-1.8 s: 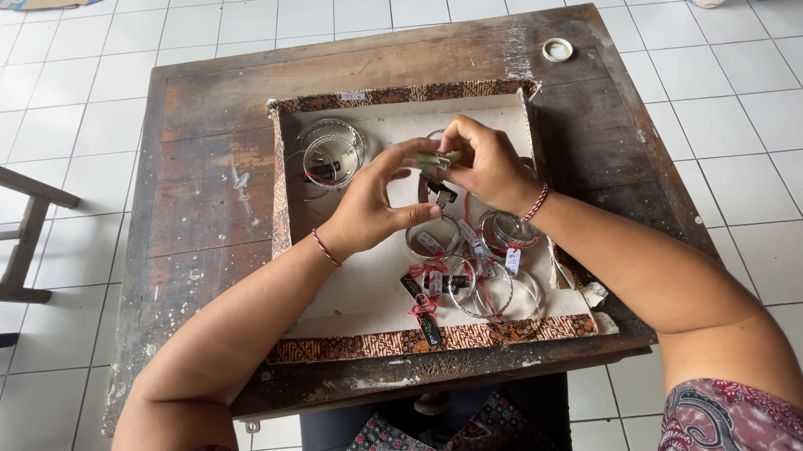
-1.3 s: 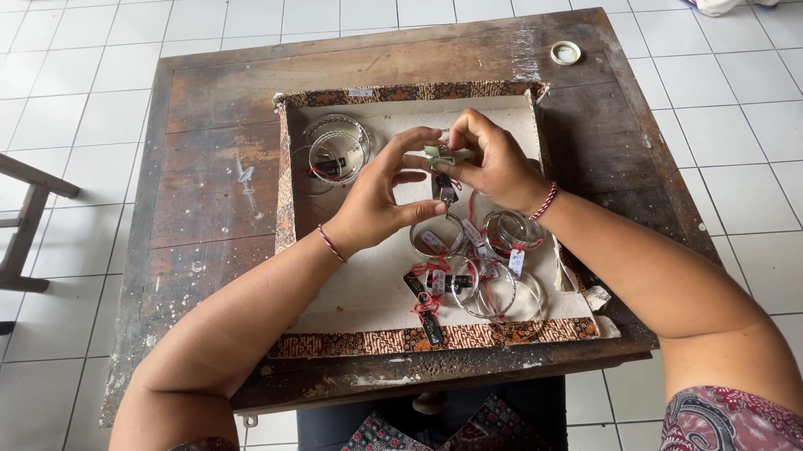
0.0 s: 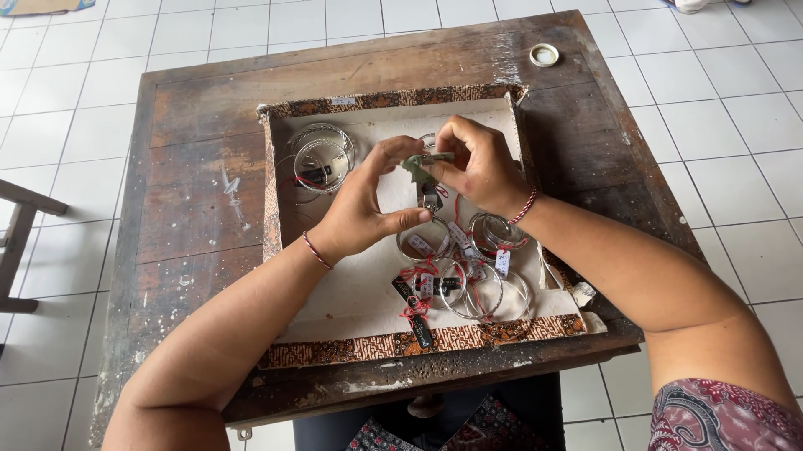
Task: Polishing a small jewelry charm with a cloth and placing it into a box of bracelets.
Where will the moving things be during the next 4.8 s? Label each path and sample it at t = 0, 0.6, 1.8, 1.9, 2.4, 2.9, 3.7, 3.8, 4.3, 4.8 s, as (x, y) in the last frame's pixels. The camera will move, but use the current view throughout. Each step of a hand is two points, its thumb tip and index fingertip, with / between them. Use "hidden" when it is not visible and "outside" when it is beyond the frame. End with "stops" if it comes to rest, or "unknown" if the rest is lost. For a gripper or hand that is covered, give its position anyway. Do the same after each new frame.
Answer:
green polishing cloth: (420, 167) (417, 170) (418, 172) (415, 171) (419, 187) (423, 194) (427, 161) (433, 150) (438, 164) (411, 169)
wide silver cuff bracelet with tag: (427, 184) (432, 186) (427, 183) (428, 182) (431, 191) (434, 192) (423, 183) (433, 192) (418, 169) (402, 176)
left hand: (432, 216)/(414, 139) (438, 218)/(422, 147) (430, 210)/(412, 142) (432, 210)/(413, 141) (438, 220)/(431, 158) (433, 219)/(434, 162) (418, 187)/(421, 158) (433, 217)/(431, 181) (418, 181)/(412, 139) (392, 162)/(412, 147)
right hand: (422, 164)/(437, 155) (422, 161)/(435, 157) (415, 168)/(433, 160) (416, 175)/(432, 166) (420, 183)/(428, 171) (417, 185)/(431, 176) (423, 161)/(440, 159) (434, 146)/(449, 150) (429, 177)/(423, 174) (423, 181)/(417, 191)

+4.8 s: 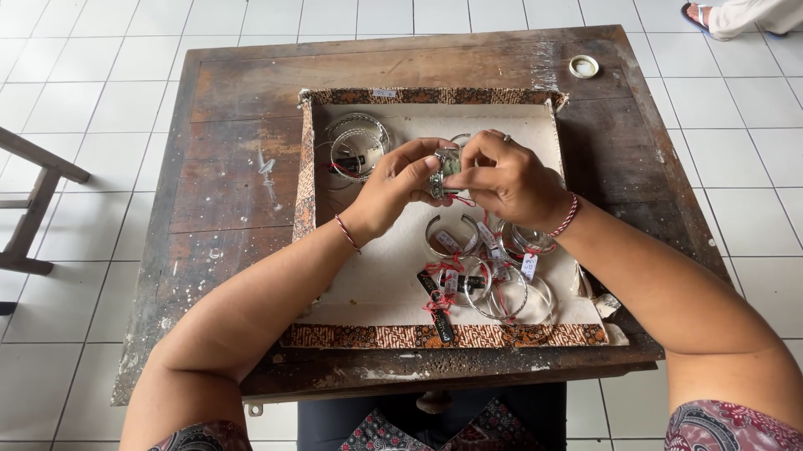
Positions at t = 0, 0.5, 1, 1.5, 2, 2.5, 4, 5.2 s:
green polishing cloth: (450, 167) (451, 158) (494, 160) (437, 173) (460, 163) (469, 193) (479, 224) (476, 228)
wide silver cuff bracelet with tag: (439, 173) (454, 169) (451, 160) (447, 160) (439, 174) (452, 170) (467, 206) (465, 202)
left hand: (433, 157)/(451, 145) (453, 188)/(451, 136) (454, 194)/(449, 128) (452, 185)/(444, 126) (426, 164)/(454, 149) (450, 179)/(450, 146) (479, 228)/(471, 169) (473, 220)/(463, 174)
right hand: (461, 179)/(454, 188) (467, 178)/(463, 181) (506, 156)/(492, 162) (459, 192)/(449, 191) (467, 173)/(450, 166) (463, 195)/(458, 189) (480, 232)/(470, 233) (467, 236)/(470, 241)

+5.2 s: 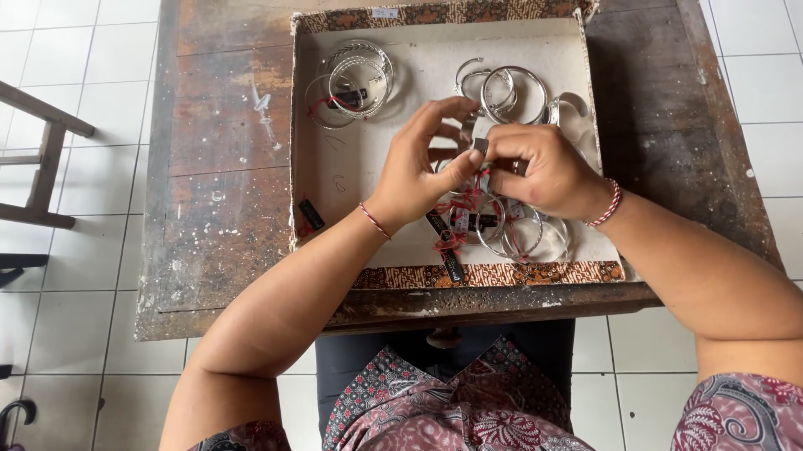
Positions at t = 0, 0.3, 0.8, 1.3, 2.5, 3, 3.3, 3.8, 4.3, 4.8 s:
green polishing cloth: (487, 164) (474, 151) (493, 160) (486, 167) (482, 136) (491, 170) (478, 148) (490, 168) (478, 149) (489, 167)
left hand: (484, 153)/(474, 103) (463, 133)/(483, 116) (486, 152)/(478, 99) (472, 142)/(475, 109) (466, 133)/(482, 125) (486, 156)/(479, 109) (461, 125)/(481, 126) (482, 148)/(474, 108) (459, 128)/(481, 131) (465, 127)/(476, 112)
right hand: (477, 173)/(480, 178) (480, 158)/(485, 158) (485, 168)/(481, 170) (480, 172)/(474, 170) (492, 151)/(493, 152) (485, 180)/(482, 181) (487, 155)/(493, 156) (486, 177)/(483, 176) (487, 161)/(485, 154) (469, 179)/(472, 171)

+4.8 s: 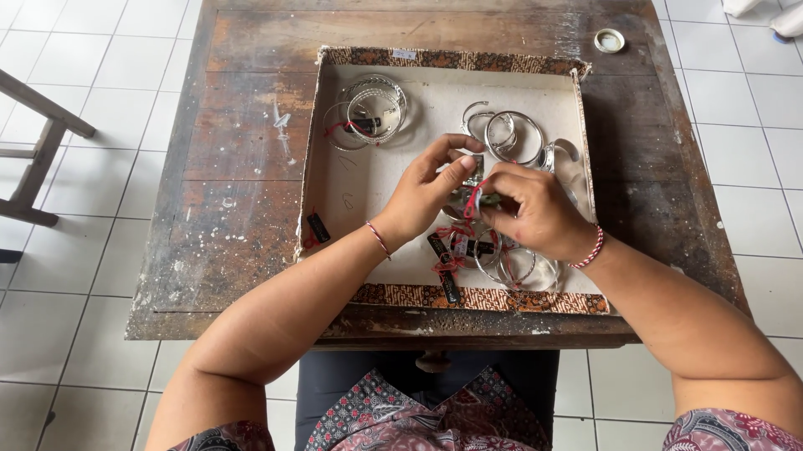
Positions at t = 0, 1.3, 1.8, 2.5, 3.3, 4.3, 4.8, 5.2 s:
green polishing cloth: (491, 197) (513, 149) (497, 178) (500, 174) (502, 172) (501, 171) (493, 193) (486, 193)
left hand: (471, 160)/(481, 148) (481, 175)/(478, 174) (475, 170)/(481, 171) (470, 158)/(478, 142) (492, 185)/(483, 152) (472, 163)/(475, 158) (472, 167)/(470, 167) (469, 165)/(471, 170)
right hand: (472, 206)/(475, 199) (549, 156)/(517, 145) (504, 176)/(496, 177) (505, 171)/(492, 171) (505, 167)/(491, 178) (513, 168)/(494, 181) (490, 196)/(482, 190) (489, 200)/(488, 194)

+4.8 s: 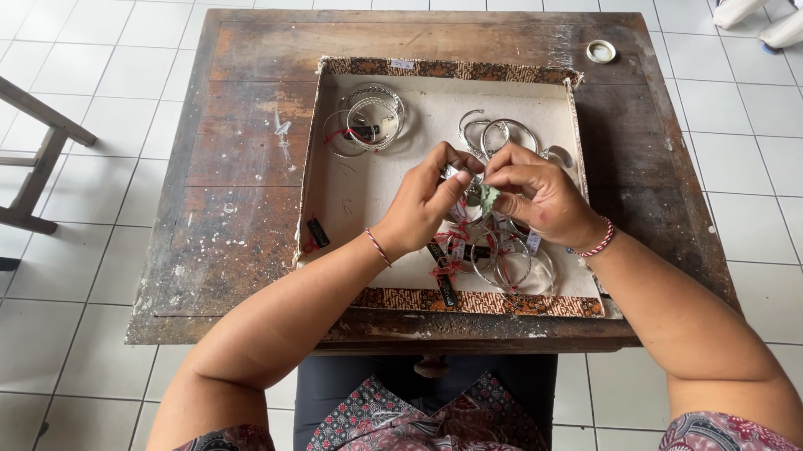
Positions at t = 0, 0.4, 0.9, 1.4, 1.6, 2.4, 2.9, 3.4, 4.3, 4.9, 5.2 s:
left hand: (467, 172)/(466, 172) (465, 170)/(467, 176) (462, 170)/(464, 179) (478, 177)/(478, 181) (457, 161)/(471, 177) (459, 164)/(464, 180) (463, 169)/(468, 188) (467, 172)/(463, 187) (462, 169)/(466, 187) (461, 171)/(469, 192) (466, 175)/(471, 194)
right hand: (485, 201)/(478, 195) (484, 205)/(483, 199) (485, 201)/(489, 199) (477, 210)/(486, 206) (481, 198)/(486, 197) (479, 200)/(487, 196) (483, 203)/(484, 206) (486, 202)/(473, 188) (483, 199)/(485, 202) (488, 205)/(492, 201) (479, 210)/(491, 208)

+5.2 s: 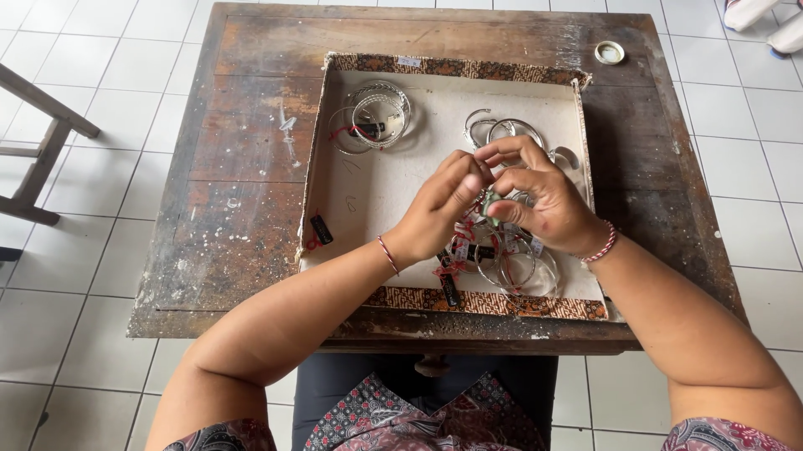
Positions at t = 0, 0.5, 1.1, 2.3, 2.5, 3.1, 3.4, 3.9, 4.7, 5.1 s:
left hand: (473, 175)/(477, 194) (469, 170)/(474, 195) (474, 169)/(482, 186) (466, 164)/(473, 182) (481, 175)/(484, 194) (473, 164)/(489, 181) (475, 158)/(493, 174) (481, 171)/(485, 192) (484, 175)/(484, 196) (486, 178)/(488, 195)
right hand: (486, 211)/(497, 209) (483, 207)/(497, 202) (490, 198)/(504, 200) (491, 193)/(502, 197) (487, 201)/(498, 204) (491, 193)/(504, 198) (493, 194)/(504, 197) (482, 200)/(496, 204) stops

